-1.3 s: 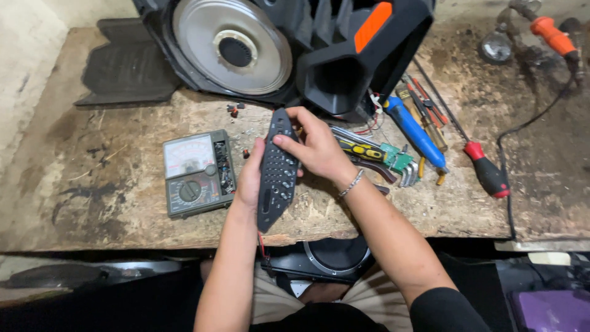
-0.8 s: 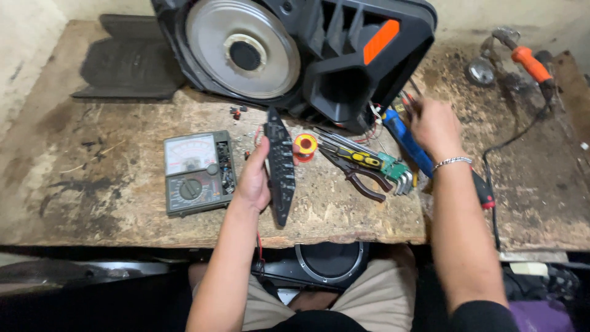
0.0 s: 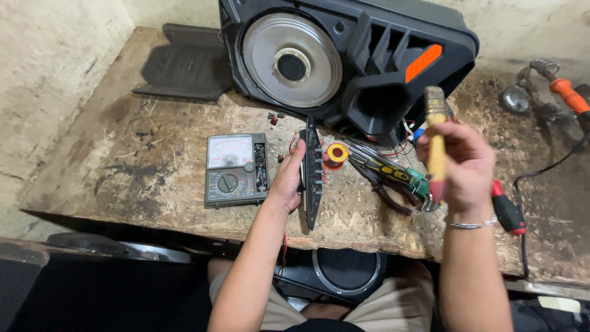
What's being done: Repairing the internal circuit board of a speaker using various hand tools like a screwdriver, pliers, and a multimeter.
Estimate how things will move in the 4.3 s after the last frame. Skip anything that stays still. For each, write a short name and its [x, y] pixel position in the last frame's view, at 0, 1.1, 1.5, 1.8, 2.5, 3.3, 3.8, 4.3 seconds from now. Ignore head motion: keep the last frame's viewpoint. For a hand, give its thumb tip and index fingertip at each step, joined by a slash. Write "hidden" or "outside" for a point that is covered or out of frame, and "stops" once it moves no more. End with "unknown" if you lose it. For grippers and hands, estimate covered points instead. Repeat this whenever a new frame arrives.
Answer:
black speaker control panel with knobs: [313, 173] [313, 177] [313, 178] [307, 173] [306, 172] [297, 163] [293, 158] [293, 159]
wooden paintbrush with red tip: [435, 143] [355, 134] [352, 131] [350, 137] [344, 119] [321, 159] [311, 171] [314, 175]
left hand: [302, 142]/[321, 146] [313, 145]/[320, 145] [314, 145]/[321, 151] [301, 137]/[328, 147] [301, 143]/[327, 155] [286, 135]/[319, 140] [283, 135]/[314, 140] [280, 136]/[309, 140]
right hand: [433, 152]/[438, 132] [339, 132]/[335, 123] [333, 134]/[331, 124] [332, 136]/[331, 128] [333, 116]/[331, 108] [304, 159]/[303, 157] [295, 169]/[304, 177] [295, 175]/[300, 180]

